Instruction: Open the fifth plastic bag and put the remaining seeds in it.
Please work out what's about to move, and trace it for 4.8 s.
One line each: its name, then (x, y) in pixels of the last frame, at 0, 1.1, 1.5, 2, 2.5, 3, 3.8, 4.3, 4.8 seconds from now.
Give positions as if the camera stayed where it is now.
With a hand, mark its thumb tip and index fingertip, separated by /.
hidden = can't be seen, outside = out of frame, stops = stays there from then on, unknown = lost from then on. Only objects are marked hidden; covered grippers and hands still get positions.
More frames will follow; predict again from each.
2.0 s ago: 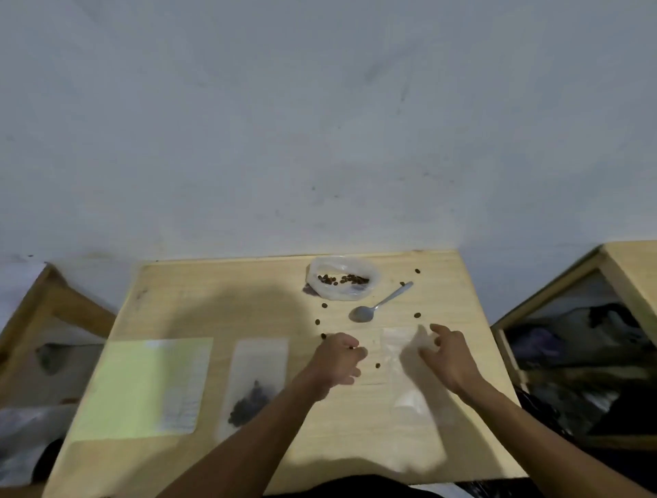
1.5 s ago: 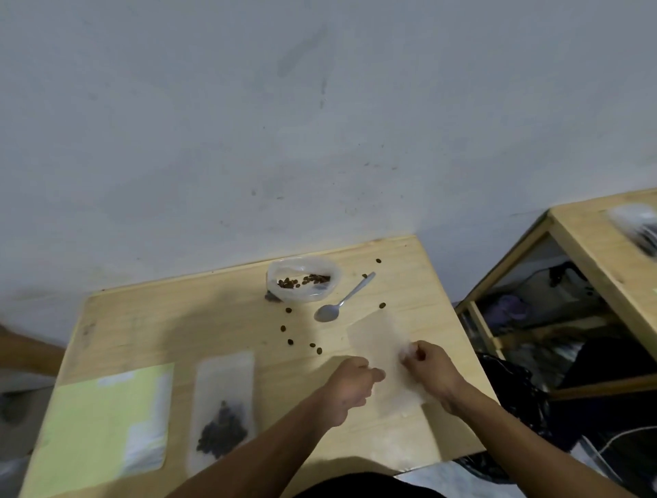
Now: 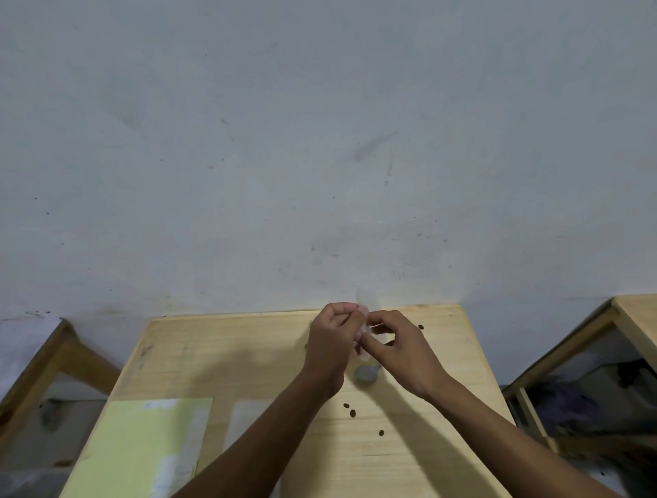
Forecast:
translucent zip bag for seeds: (364, 320) (366, 330) (366, 335) (362, 338) (353, 347) (315, 351) (321, 364) (334, 373) (349, 383)
metal spoon: (374, 370) (374, 370) (374, 370) (374, 370) (374, 370) (380, 364) (384, 329) (379, 350) (390, 345)
left hand: (363, 312)/(361, 312) (359, 329)/(358, 339) (352, 343)/(345, 303) (357, 346)/(354, 322) (367, 362)/(339, 327) (324, 364)/(305, 336) (318, 377)/(313, 340) (327, 384)/(329, 349) (335, 392)/(343, 356)
right hand: (360, 330)/(358, 320) (377, 334)/(374, 345) (382, 326)/(383, 338) (386, 318)/(382, 325) (380, 324)/(374, 328) (397, 365)/(386, 356) (408, 333)/(406, 336) (406, 355)/(384, 341) (400, 336)/(390, 328)

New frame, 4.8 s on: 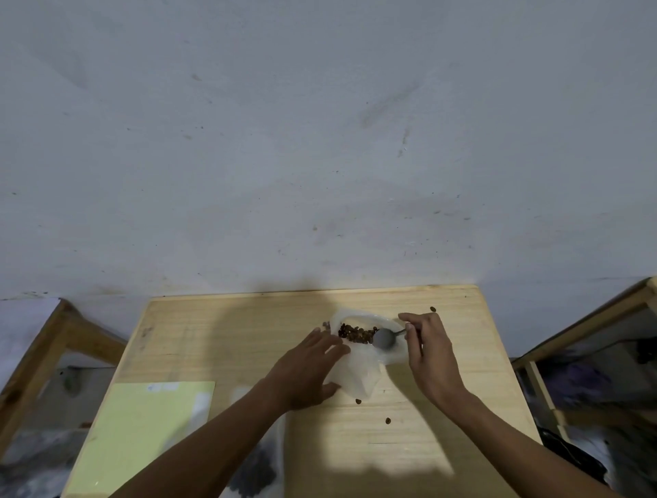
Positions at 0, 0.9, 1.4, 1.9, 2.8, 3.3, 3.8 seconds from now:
translucent zip bag for seeds: (355, 371) (352, 348) (339, 343) (340, 356) (368, 374) (371, 370) (361, 367)
metal spoon: (400, 333) (399, 336) (404, 313) (401, 325) (405, 332) (398, 342) (392, 334)
left hand: (340, 381)/(348, 344) (347, 363)/(340, 324) (342, 356)/(325, 320) (338, 375)/(328, 337) (354, 389)/(356, 348) (359, 381)/(360, 342) (350, 382)/(349, 343)
right hand: (411, 325)/(400, 316) (422, 331)/(412, 323) (436, 296)/(421, 293) (418, 324)/(406, 312) (420, 338)/(408, 325) (421, 345)/(408, 339) (418, 336)/(405, 330)

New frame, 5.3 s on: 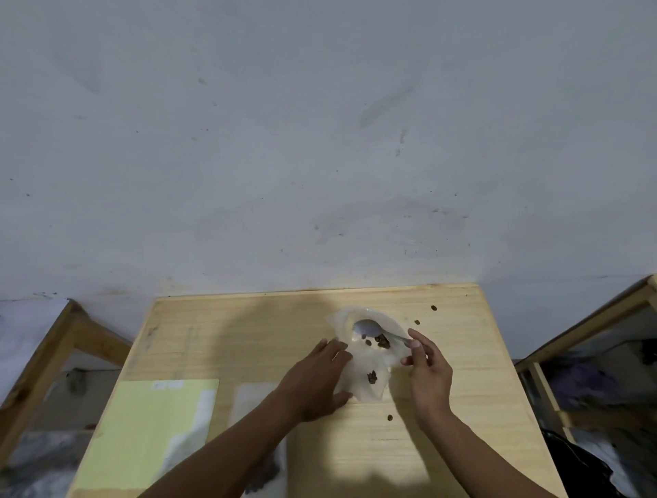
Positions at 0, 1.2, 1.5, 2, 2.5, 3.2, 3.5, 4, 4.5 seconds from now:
translucent zip bag for seeds: (365, 375) (370, 388) (372, 378) (355, 364) (353, 363) (363, 389) (362, 375) (358, 356) (353, 349)
metal spoon: (389, 335) (411, 344) (407, 342) (418, 328) (408, 331) (408, 350) (400, 349) (414, 318) (407, 313)
left hand: (353, 389)/(351, 350) (364, 404)/(357, 370) (368, 394)/(358, 356) (359, 376)/(342, 347) (359, 375)/(342, 349) (357, 404)/(350, 369) (360, 394)/(345, 377) (365, 365)/(350, 354) (357, 360)/(341, 341)
right hand: (417, 342)/(409, 330) (439, 351)/(430, 340) (432, 350)/(421, 340) (452, 325)/(434, 319) (440, 323)/(422, 320) (435, 364)/(429, 350) (428, 356)/(418, 347) (453, 316)/(438, 310) (438, 313)/(423, 308)

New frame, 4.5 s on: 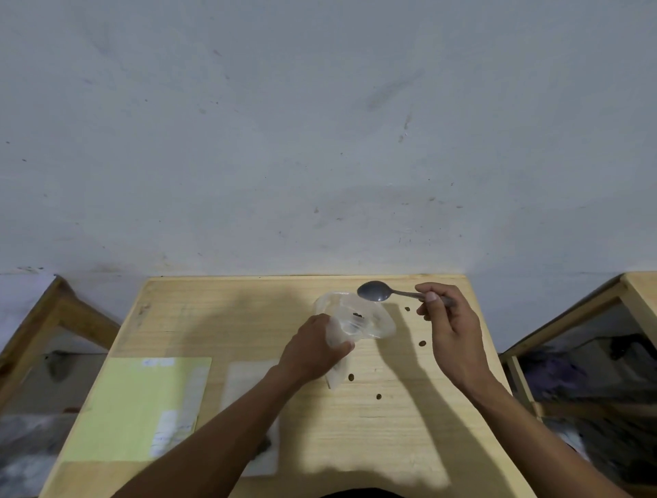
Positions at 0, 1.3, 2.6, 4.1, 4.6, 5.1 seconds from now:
translucent zip bag for seeds: (347, 331) (354, 366) (355, 369) (340, 316) (334, 314) (312, 326)
metal spoon: (402, 294) (389, 320) (382, 330) (395, 304) (394, 288) (392, 351)
clear plastic bowl: (355, 314) (356, 319) (332, 290) stops
left hand: (351, 340)/(336, 322) (355, 382)/(342, 348) (351, 387)/(342, 340) (336, 331)/(324, 297) (341, 330)/(325, 315) (322, 341)/(304, 322)
right hand: (432, 295)/(418, 289) (402, 331)/(402, 320) (411, 331)/(400, 325) (425, 306)/(413, 297) (429, 292)/(419, 283) (425, 349)/(417, 348)

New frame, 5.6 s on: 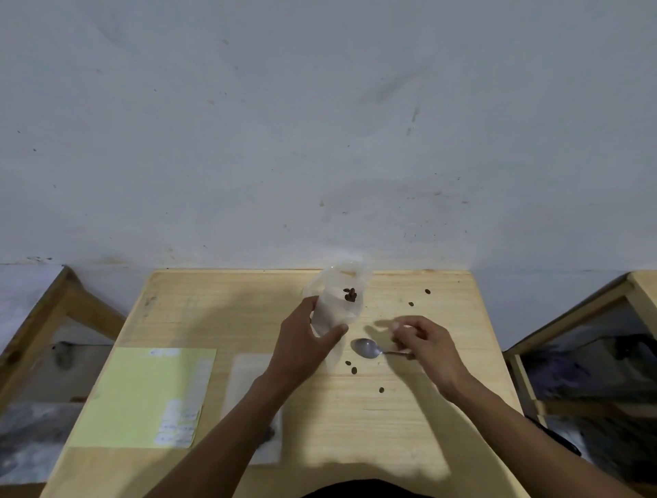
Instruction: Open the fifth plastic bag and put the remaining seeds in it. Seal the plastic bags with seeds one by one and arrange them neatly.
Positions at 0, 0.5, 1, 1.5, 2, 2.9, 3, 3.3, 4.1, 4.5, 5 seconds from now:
translucent zip bag for seeds: (338, 308) (361, 303) (376, 287) (361, 305) (342, 292) (125, 353) (69, 365) outside (68, 349) (139, 310) (150, 304)
left hand: (348, 325)/(327, 302) (334, 302)/(340, 289) (320, 293)/(322, 292) (345, 268)/(346, 272) (317, 261)/(316, 266) (71, 341)/(86, 337) (12, 363)/(28, 358) outside (35, 333)/(46, 333) (110, 285)/(123, 276) (138, 264)/(142, 266)
right hand: (394, 329)/(394, 325) (383, 276)/(376, 284) (404, 245)/(400, 259) (369, 277)/(371, 276) (359, 267)/(360, 270) (195, 304)/(190, 316) (193, 344)/(189, 345) (168, 411)/(165, 404) (126, 316)/(110, 320) (139, 265)/(145, 248) (153, 260)/(172, 224)

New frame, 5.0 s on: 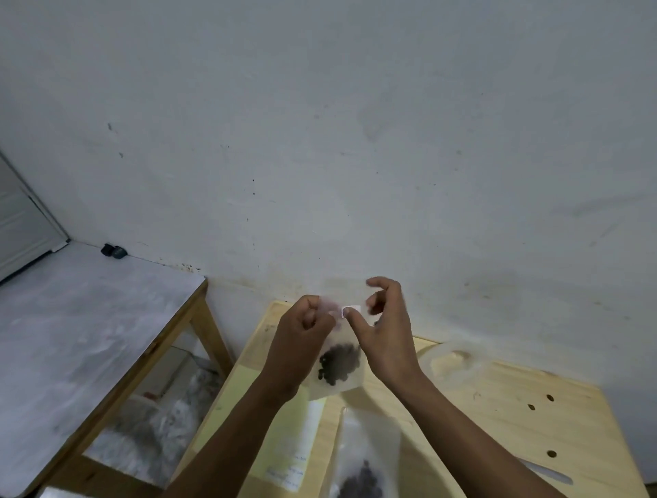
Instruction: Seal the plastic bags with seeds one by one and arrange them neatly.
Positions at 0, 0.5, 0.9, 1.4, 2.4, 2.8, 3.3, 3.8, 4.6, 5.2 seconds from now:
translucent zip bag for seeds: (339, 347) (343, 339) (330, 345) (316, 349) (315, 344) (315, 344) (315, 344) (315, 344) hidden hidden
translucent zip bag of seeds: (365, 462) (365, 462) (365, 462) (365, 462) (365, 462) (366, 479) (317, 433) (200, 444) (276, 374) (327, 354)
left hand: (338, 310)/(337, 311) (337, 312)/(337, 307) (324, 326)/(313, 318) (303, 355)/(298, 335) (336, 408)/(339, 398) (349, 446)/(346, 428) (298, 408)/(296, 397) (173, 428)/(170, 415) (260, 355)/(254, 342) (318, 332)/(311, 317)
right hand: (346, 308)/(368, 281) (351, 314)/(355, 305) (348, 370)/(351, 347) (327, 369)/(340, 348) (405, 419)/(409, 396) (398, 448)/(403, 445) (348, 393)/(347, 395) (274, 460)/(268, 452) (304, 341)/(295, 337) (332, 319)/(341, 307)

